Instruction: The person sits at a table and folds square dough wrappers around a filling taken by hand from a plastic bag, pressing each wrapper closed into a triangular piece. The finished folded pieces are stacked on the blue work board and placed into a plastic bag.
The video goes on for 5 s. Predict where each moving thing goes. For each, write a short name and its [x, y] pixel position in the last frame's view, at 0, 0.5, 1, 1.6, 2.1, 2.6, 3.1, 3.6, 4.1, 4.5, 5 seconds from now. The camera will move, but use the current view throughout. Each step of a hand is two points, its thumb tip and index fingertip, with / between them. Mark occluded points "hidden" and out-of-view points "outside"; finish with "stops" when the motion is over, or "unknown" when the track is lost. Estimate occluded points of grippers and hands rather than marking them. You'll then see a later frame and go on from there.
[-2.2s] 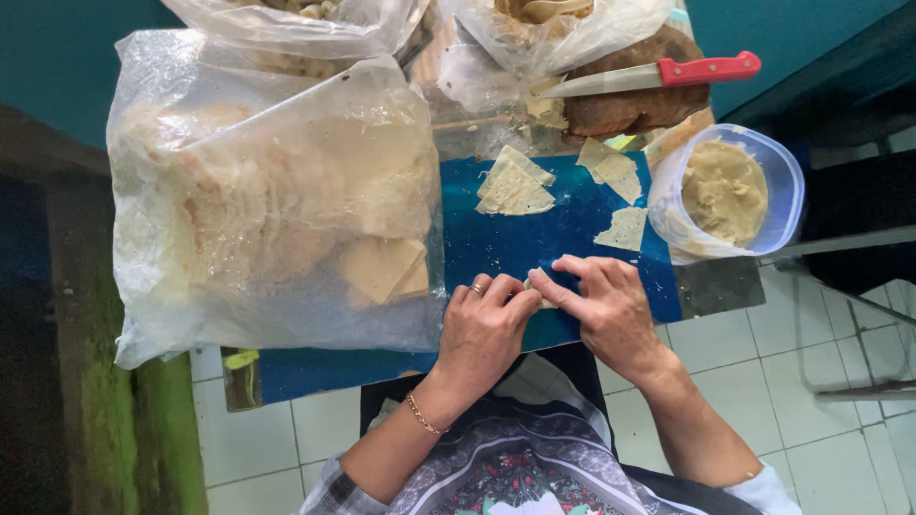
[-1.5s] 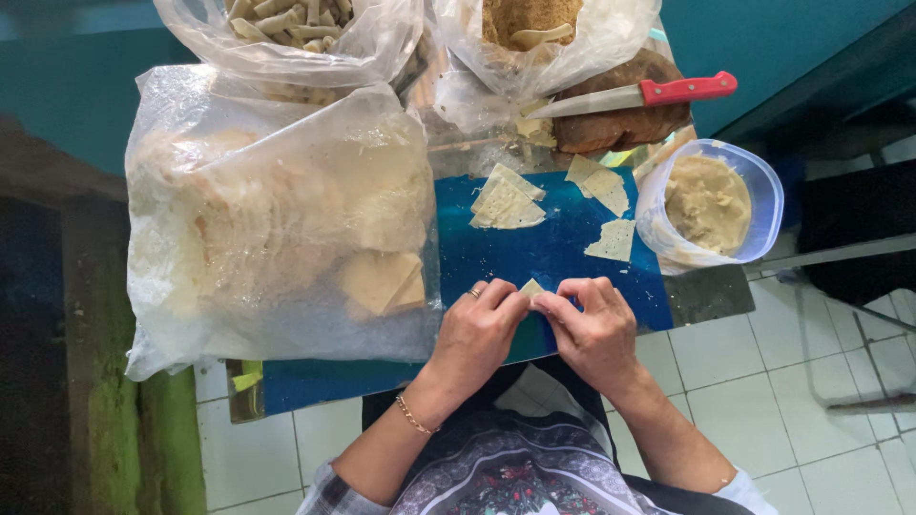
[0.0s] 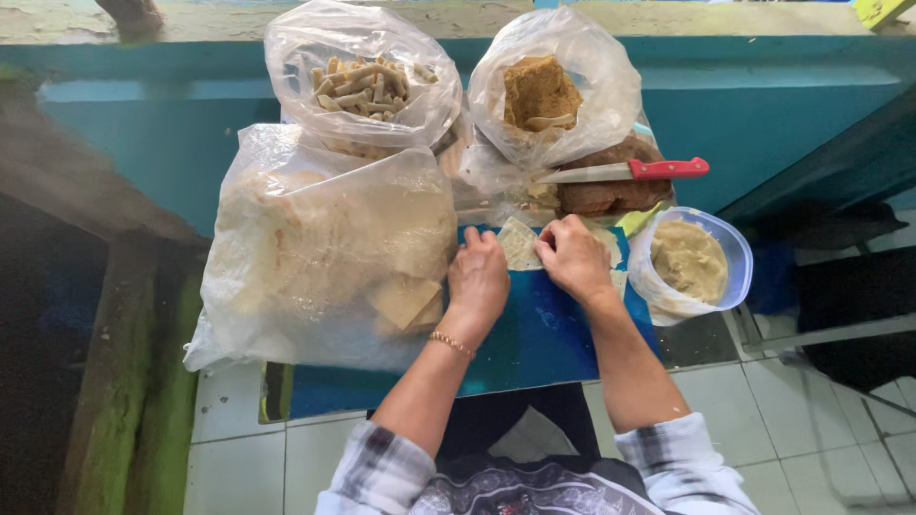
white plastic spoon: [551, 123] [551, 123] [551, 123] [547, 127] [558, 116] [564, 277] [537, 119] [575, 163] [561, 315] [556, 314] [590, 281]
pale dough wrapper: [518, 246] [520, 240] [537, 312] stops
left hand: [489, 259]/[487, 247] [503, 235]/[496, 230] [516, 313]/[505, 314] [507, 338]/[508, 335] [513, 338]/[508, 336] [508, 336]/[506, 330] [516, 346]/[512, 342] [512, 336]/[511, 327] [517, 330]/[528, 315] [515, 345]/[533, 323] [506, 340]/[509, 325]
right hand: [536, 242]/[545, 242] [530, 232]/[536, 222] [558, 297]/[560, 291] [566, 125]/[565, 125] [593, 107]/[582, 112] [607, 262]/[595, 262] [563, 103]/[562, 106] [616, 164]/[605, 166] [596, 311]/[588, 305] [591, 323]/[579, 311] [636, 269]/[626, 270]

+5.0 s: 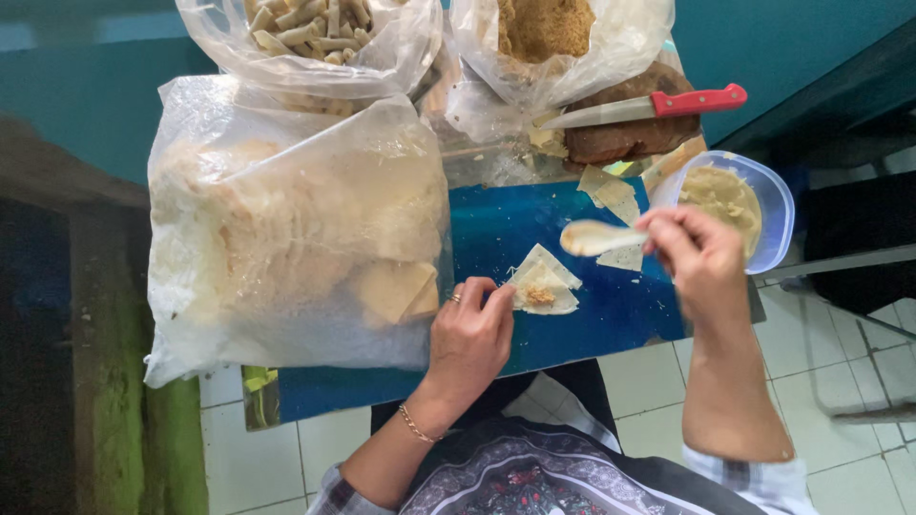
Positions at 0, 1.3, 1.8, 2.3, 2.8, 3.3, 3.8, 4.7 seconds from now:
white plastic spoon: [603, 237] [551, 43] stops
pale dough wrapper: [542, 283] [538, 283] [541, 280] [539, 280] [534, 279] [545, 328] [544, 326] [546, 334]
left hand: [509, 308]/[512, 292] [515, 303]/[512, 290] [524, 305]/[525, 300] [514, 317]/[524, 303] [508, 291]/[514, 279] [517, 278]/[509, 278] [534, 336]/[529, 328] [542, 363]/[543, 353]
right hand: [655, 220]/[643, 221] [563, 303]/[572, 299] [552, 301]/[559, 294] [537, 323]/[543, 294] [544, 306]/[534, 290] [562, 354]/[550, 341] [550, 346]/[551, 340] [549, 348]/[554, 339]

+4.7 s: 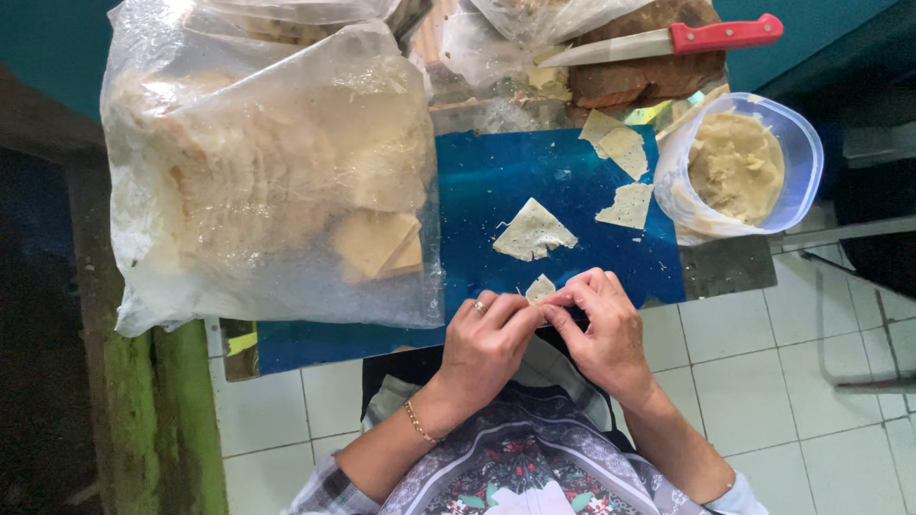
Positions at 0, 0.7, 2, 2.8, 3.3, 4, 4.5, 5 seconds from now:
white plastic spoon: outside outside outside outside outside [564, 212] [555, 216] outside
left hand: [536, 322]/[537, 312] [531, 312]/[541, 297] [532, 286]/[537, 275] [536, 289]/[541, 279] [538, 287]/[542, 279] [523, 243]/[541, 219] [507, 239]/[520, 219] [507, 244]/[516, 229]
right hand: [545, 308]/[551, 299] [555, 300]/[559, 296] outside outside outside [584, 205]/[579, 198] [573, 205]/[568, 198] outside

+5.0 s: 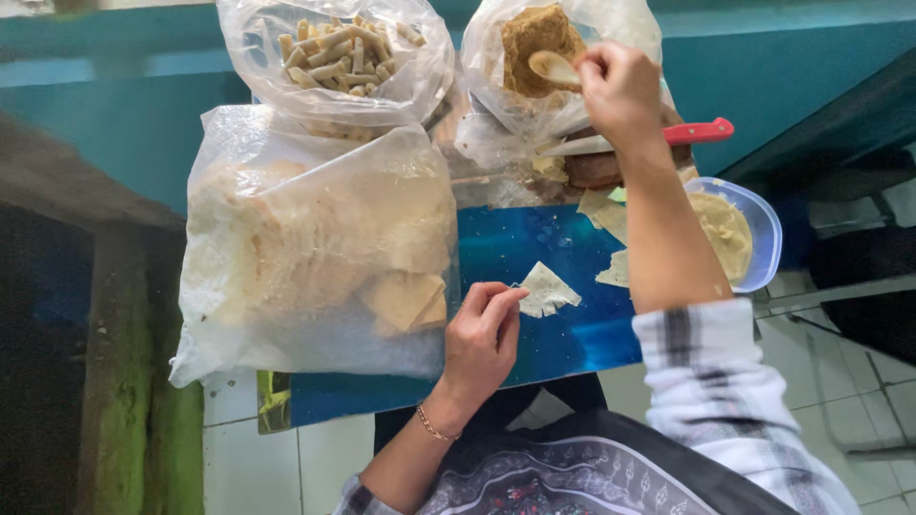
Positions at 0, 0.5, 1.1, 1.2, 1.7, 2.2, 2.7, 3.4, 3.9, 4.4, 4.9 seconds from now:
white plastic spoon: [558, 69] [540, 82] [540, 82] [540, 82] [540, 82] [540, 82] [540, 82] [540, 82] [540, 82] [560, 95] [576, 107]
torn dough wrapper piece: hidden hidden [569, 308] [565, 318] [554, 366] [603, 197] [617, 199] stops
left hand: [515, 306]/[523, 292] [530, 320]/[534, 306] [555, 309]/[554, 275] [560, 311]/[563, 290] [538, 319]/[543, 323] [520, 278]/[529, 268] [535, 290]/[534, 259] [533, 306]/[530, 289] [531, 322]/[530, 318] [540, 326]/[542, 309] [528, 309]/[531, 299]
right hand: [584, 55]/[577, 56] [633, 223]/[645, 218] [590, 309]/[588, 303] [580, 311]/[571, 305] [573, 376]/[577, 378] [609, 204]/[602, 201] [635, 196]/[632, 194] [547, 302]/[555, 296] [591, 141]/[594, 137] [564, 73]/[571, 77] [603, 114]/[598, 119]

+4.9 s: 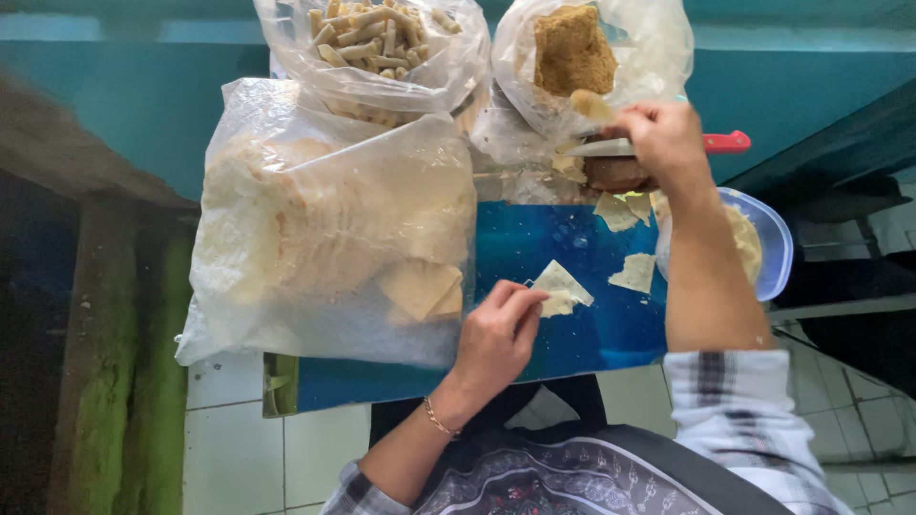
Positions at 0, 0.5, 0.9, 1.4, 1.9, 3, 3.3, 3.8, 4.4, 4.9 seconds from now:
white plastic spoon: [595, 109] [569, 287] [572, 279] [593, 65] [586, 85] stops
left hand: [538, 307]/[542, 298] [530, 305]/[548, 291] [527, 313]/[543, 297] [528, 317]/[536, 295] [526, 302]/[516, 301] [527, 306]/[537, 296] [532, 285]/[528, 281] [538, 290]/[537, 282] [540, 302]/[539, 298] [541, 306]/[540, 304]
right hand: [620, 118]/[614, 123] [582, 282]/[580, 277] [590, 274]/[589, 271] [626, 62]/[633, 59] [584, 292]/[593, 284] [550, 317]/[549, 295] [544, 292]/[548, 283] [545, 286]/[550, 279] [566, 316]/[570, 303] [553, 310]/[556, 301]

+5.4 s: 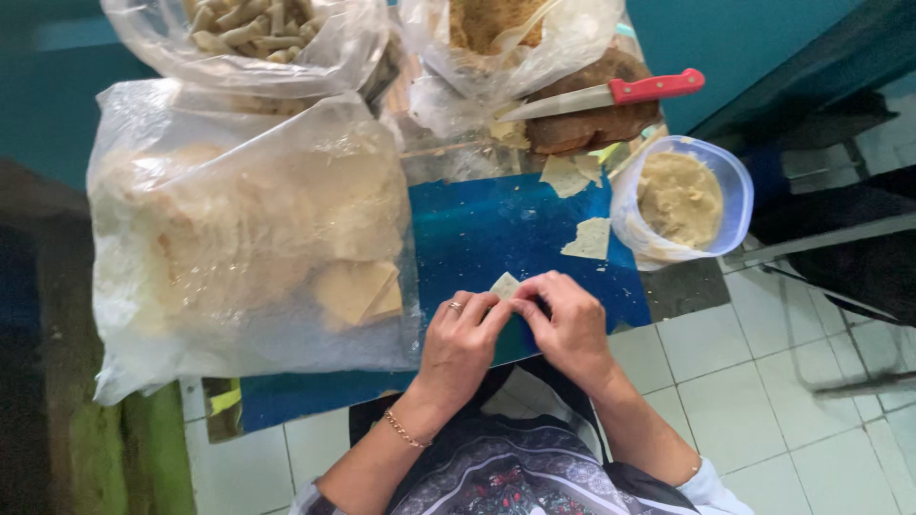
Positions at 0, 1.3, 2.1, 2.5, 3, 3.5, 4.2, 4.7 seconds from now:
right hand: [520, 297]/[522, 286] [520, 322]/[524, 296] [538, 310]/[550, 298] [533, 309]/[552, 301] [532, 320]/[540, 310] [522, 307]/[527, 297] [511, 311]/[515, 290] [508, 314]/[515, 295]

